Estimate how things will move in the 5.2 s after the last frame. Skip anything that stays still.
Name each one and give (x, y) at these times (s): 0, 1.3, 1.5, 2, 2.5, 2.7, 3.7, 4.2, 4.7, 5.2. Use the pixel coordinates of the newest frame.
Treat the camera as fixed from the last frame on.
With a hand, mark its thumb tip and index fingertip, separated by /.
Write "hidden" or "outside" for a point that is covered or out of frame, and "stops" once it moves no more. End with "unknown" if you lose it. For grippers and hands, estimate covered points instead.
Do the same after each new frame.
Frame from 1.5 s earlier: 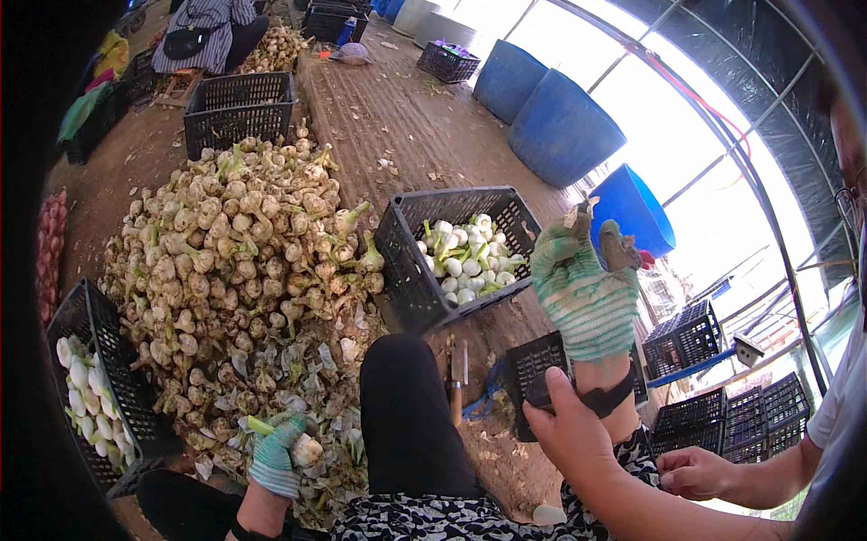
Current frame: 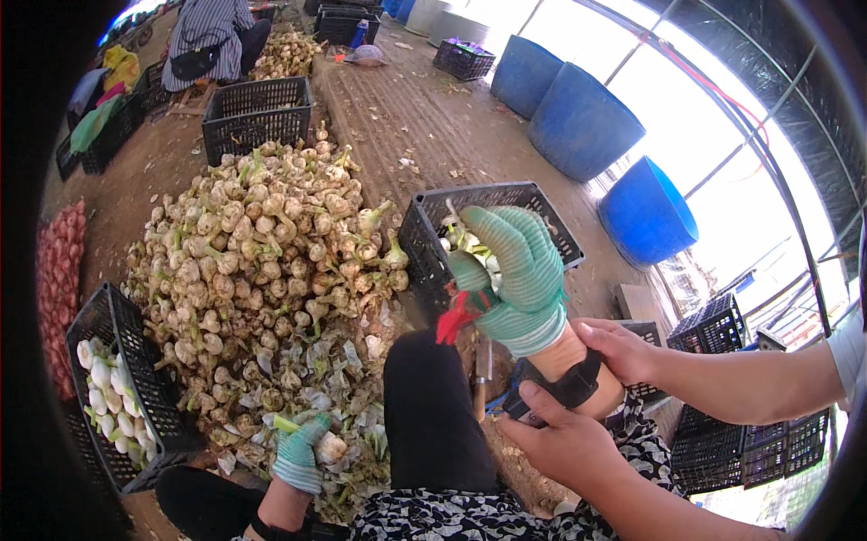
garlic bulb with green stalk: (327, 445) (330, 423) (333, 423) (293, 408) (285, 405) (268, 405) (260, 402) (253, 395) (273, 417) (263, 412)
left hand: (322, 419)/(327, 415) (335, 440)/(341, 409) (343, 445)/(344, 408) (311, 432)/(284, 382) (296, 433)/(278, 386) (292, 424)/(256, 387) (271, 421)/(252, 388) (274, 408)/(234, 381) (296, 436)/(263, 383) (265, 420)/(258, 388)
right hand: (481, 249)/(488, 209) (418, 257)/(419, 228) (382, 279)/(382, 247) (302, 390)/(295, 370) (296, 381)/(295, 373) (271, 398)/(271, 375) (285, 391)/(267, 370) (274, 385)/(268, 367) (304, 355)/(292, 342) (271, 406)/(270, 395)

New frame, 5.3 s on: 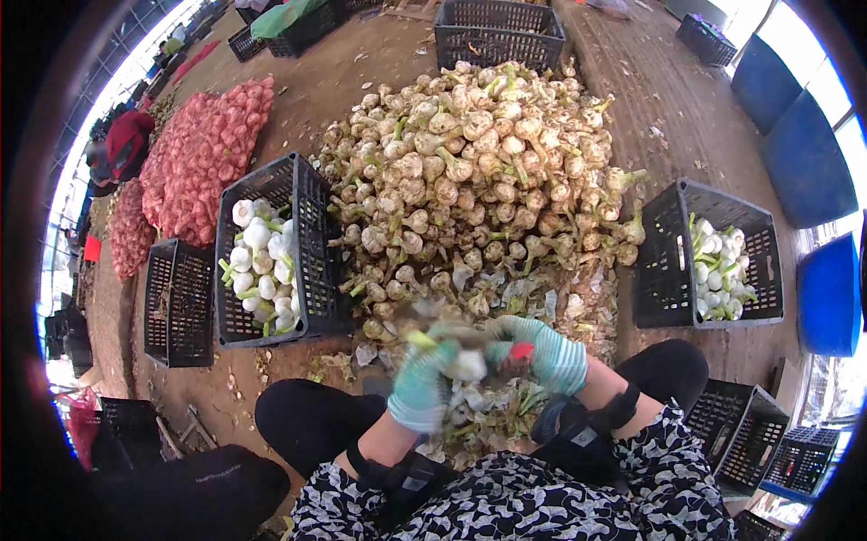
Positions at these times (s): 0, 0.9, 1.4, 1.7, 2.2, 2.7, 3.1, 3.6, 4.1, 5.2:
garlic bulb with green stalk: (465, 361) (453, 357) (454, 352) (460, 362) (454, 365) (446, 360) (455, 359) (455, 359) (455, 353) (458, 372)
left hand: (461, 353)/(470, 329) (437, 326)/(458, 327) (453, 337)/(459, 333) (442, 332)/(457, 334) (437, 332)/(451, 334) (426, 330)/(434, 334) (438, 334)/(442, 338) (437, 334)/(437, 331) (441, 332)/(447, 328) (439, 351)/(447, 341)
right hand: (487, 352)/(480, 349) (476, 354)/(479, 354) (482, 375)/(488, 361) (490, 354)/(496, 346) (492, 341)/(488, 338) (488, 341)/(477, 350) (473, 355)/(473, 359) (477, 385)/(473, 372) (483, 361)/(481, 348) (512, 320)/(483, 329)

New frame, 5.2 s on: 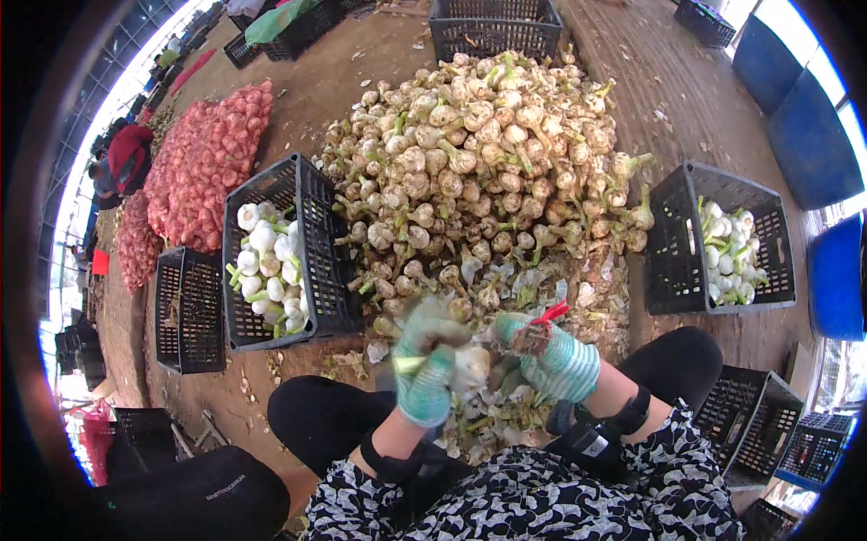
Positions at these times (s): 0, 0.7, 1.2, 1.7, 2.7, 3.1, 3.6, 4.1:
garlic bulb with green stalk: (466, 367) (459, 379) (464, 366) (455, 344) (473, 331) (756, 214) hidden hidden
left hand: (446, 345)/(454, 335) (446, 355)/(454, 343) (459, 335)/(468, 328) (431, 305)/(445, 310) (462, 311)/(469, 309) (426, 297)/(424, 284) (264, 453)/(250, 430) (299, 419)/(287, 402)
right hand: (520, 311)/(491, 322) (492, 380)/(478, 359) (500, 389)/(489, 370) (505, 314)/(500, 311) (480, 359)/(480, 316) (721, 248)/(703, 218) (655, 384)/(644, 361) (626, 380)/(619, 359)

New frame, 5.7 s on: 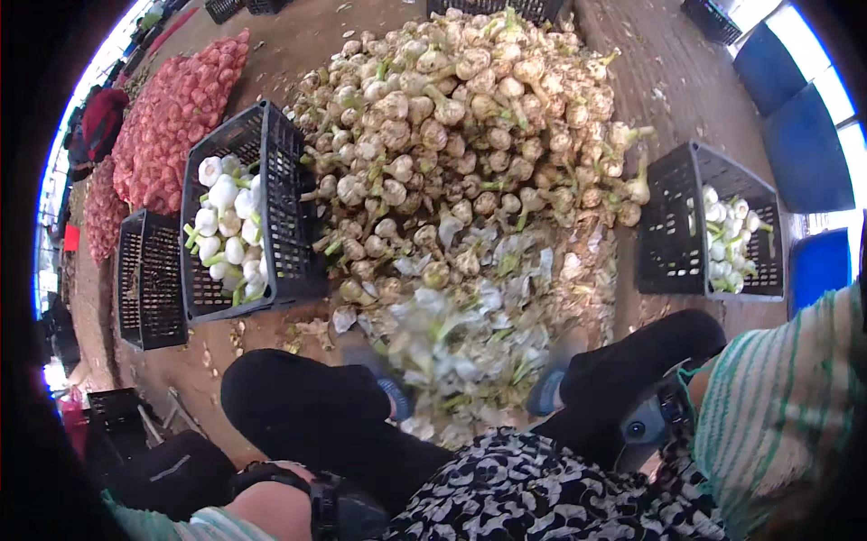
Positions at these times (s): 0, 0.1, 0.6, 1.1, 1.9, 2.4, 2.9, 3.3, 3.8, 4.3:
large garlic bulb with green stalk: hidden hidden hidden hidden (381, 254) (398, 268) (384, 265) (397, 258) (382, 255) (381, 283)
left hand: (260, 382)/(242, 359) (253, 374)/(233, 348) (163, 92)/(145, 68) (245, 44)/(237, 29) (304, 262)/(330, 264) (432, 309)/(366, 240) (417, 297)/(354, 242) (412, 298)/(373, 220) (410, 291)/(370, 211) (396, 311)/(378, 231)
right hand: (593, 340)/(587, 304) (598, 321)/(594, 275) outside outside/(540, 0) (420, 251)/(405, 235) (477, 231)/(442, 230) (421, 256)/(421, 232) (436, 256)/(436, 224) (434, 255)/(438, 225) (483, 210)/(481, 200)

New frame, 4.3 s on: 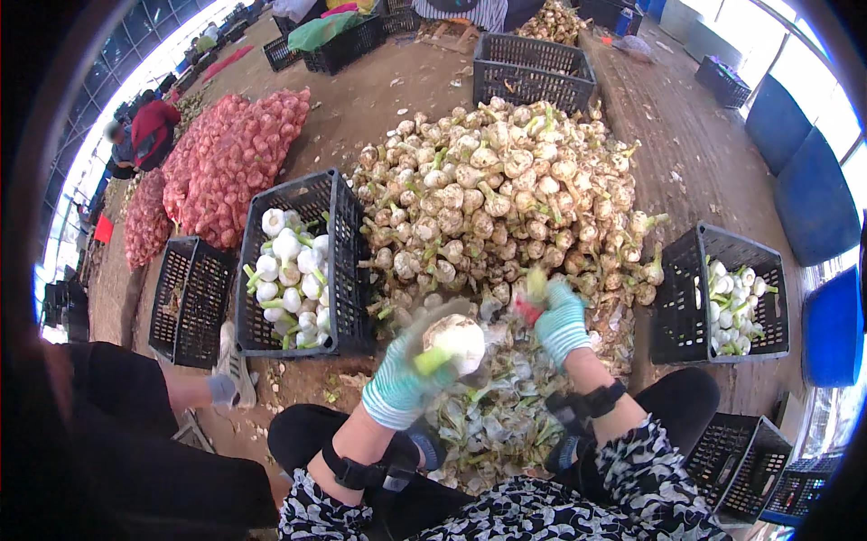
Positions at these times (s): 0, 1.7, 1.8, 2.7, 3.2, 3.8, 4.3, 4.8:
right hand: (528, 296)/(528, 289) (511, 309)/(503, 308) (491, 343)/(494, 330) (476, 343)/(480, 321) (473, 335)/(485, 315) (492, 332)/(492, 311) (490, 338)/(489, 308) (493, 350)/(495, 327)

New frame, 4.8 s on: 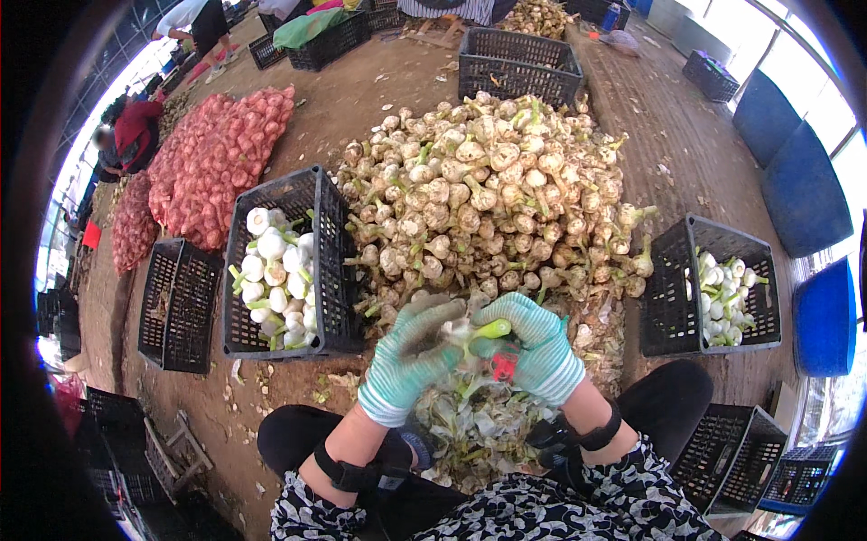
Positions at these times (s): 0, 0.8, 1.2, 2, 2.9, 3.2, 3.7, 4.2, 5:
large garlic bulb with green stalk: (458, 335) (484, 330) (476, 339) (478, 338) (494, 353) (476, 360) (448, 283) hidden hidden
left hand: (458, 353)/(451, 313) (467, 356)/(449, 324) (445, 349)/(444, 324) (446, 353)/(431, 309) (446, 377)/(431, 307) (462, 369)/(442, 345) (362, 283)/(363, 273) (432, 348)/(418, 326) (394, 276)/(369, 252)
right hand: (483, 345)/(484, 323) (516, 336)/(518, 309) (506, 345)/(504, 319) (513, 356)/(509, 327) (529, 353)/(537, 320) (510, 370)/(512, 340) (474, 288)/(475, 263) (438, 214)/(452, 181) (431, 264)/(416, 247)

